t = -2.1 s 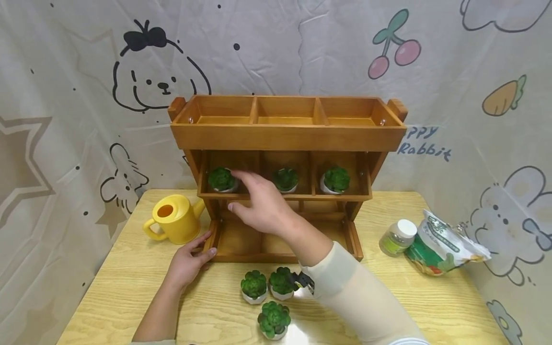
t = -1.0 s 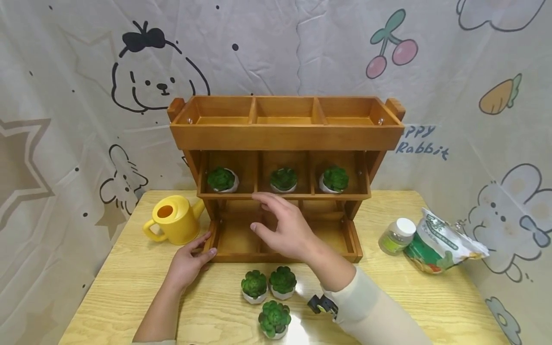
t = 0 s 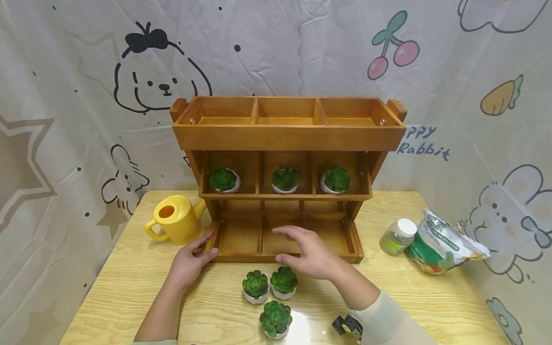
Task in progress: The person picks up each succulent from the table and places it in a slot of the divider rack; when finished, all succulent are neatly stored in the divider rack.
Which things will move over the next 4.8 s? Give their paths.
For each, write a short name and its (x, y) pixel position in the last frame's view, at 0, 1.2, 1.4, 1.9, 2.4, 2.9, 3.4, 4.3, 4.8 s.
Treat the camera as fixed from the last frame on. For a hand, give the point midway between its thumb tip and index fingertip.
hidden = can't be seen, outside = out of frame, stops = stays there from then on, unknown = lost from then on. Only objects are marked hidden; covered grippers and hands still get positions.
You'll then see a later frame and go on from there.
green succulent in white pot: (284, 283) (284, 283) (284, 283) (285, 283) (288, 280) (298, 273) (307, 265) (324, 242) (327, 236)
right hand: (274, 242) (283, 276) (283, 278) (281, 278) (285, 277) (293, 269) (304, 260) (321, 238) (324, 232)

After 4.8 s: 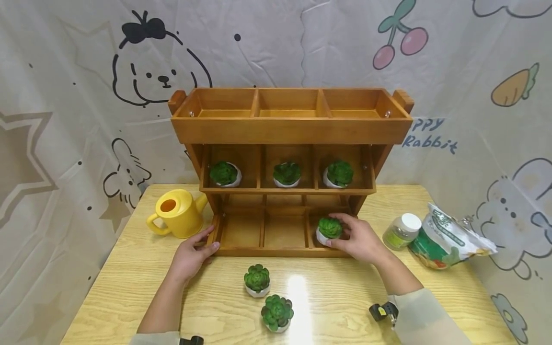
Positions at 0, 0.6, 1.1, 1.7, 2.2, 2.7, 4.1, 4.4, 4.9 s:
right hand: (326, 227) (327, 225) (326, 226) (328, 226) (333, 225) (334, 225) (313, 247) (308, 254) (299, 268)

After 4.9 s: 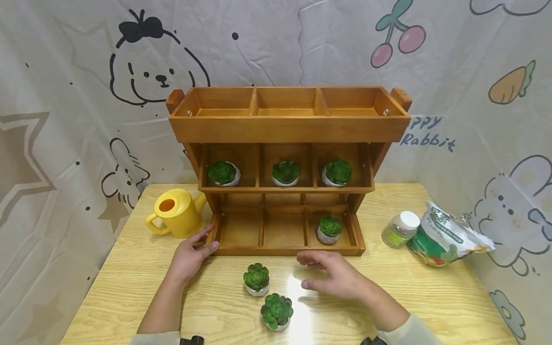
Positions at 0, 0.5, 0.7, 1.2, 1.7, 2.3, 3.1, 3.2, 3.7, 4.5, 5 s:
green succulent in white pot: (276, 312) (276, 312) (276, 312) (276, 312) (276, 312) (279, 308) (286, 272) (287, 267) (286, 249) (283, 233) (281, 230)
right hand: (298, 267) (291, 282) (289, 288) (282, 298) (276, 305) (279, 305) (286, 270) (286, 266) (287, 249) (283, 233) (281, 228)

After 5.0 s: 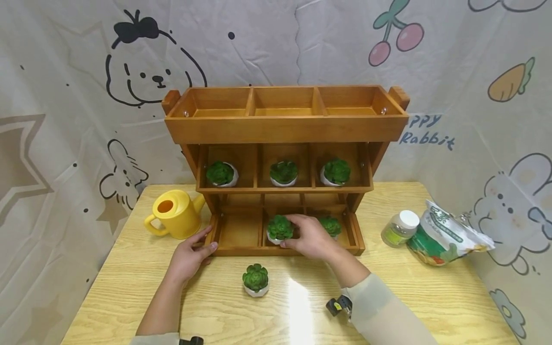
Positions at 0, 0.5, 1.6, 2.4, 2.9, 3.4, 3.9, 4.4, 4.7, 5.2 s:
right hand: (280, 228) (279, 227) (280, 226) (285, 224) (286, 226) (280, 236) (272, 248) (266, 260) (262, 267) (257, 275)

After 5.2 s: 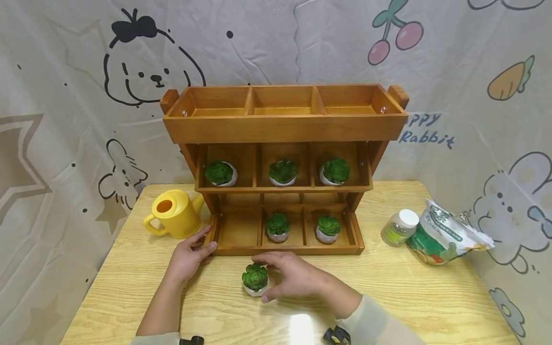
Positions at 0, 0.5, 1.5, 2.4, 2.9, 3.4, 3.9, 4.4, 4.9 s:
green succulent in white pot: (254, 279) (254, 279) (255, 281) (250, 276) (246, 266) (243, 251) (242, 242) (239, 234) (238, 229)
right hand: (256, 274) (253, 275) (254, 275) (248, 270) (244, 260) (243, 246) (240, 236) (239, 228) (238, 223)

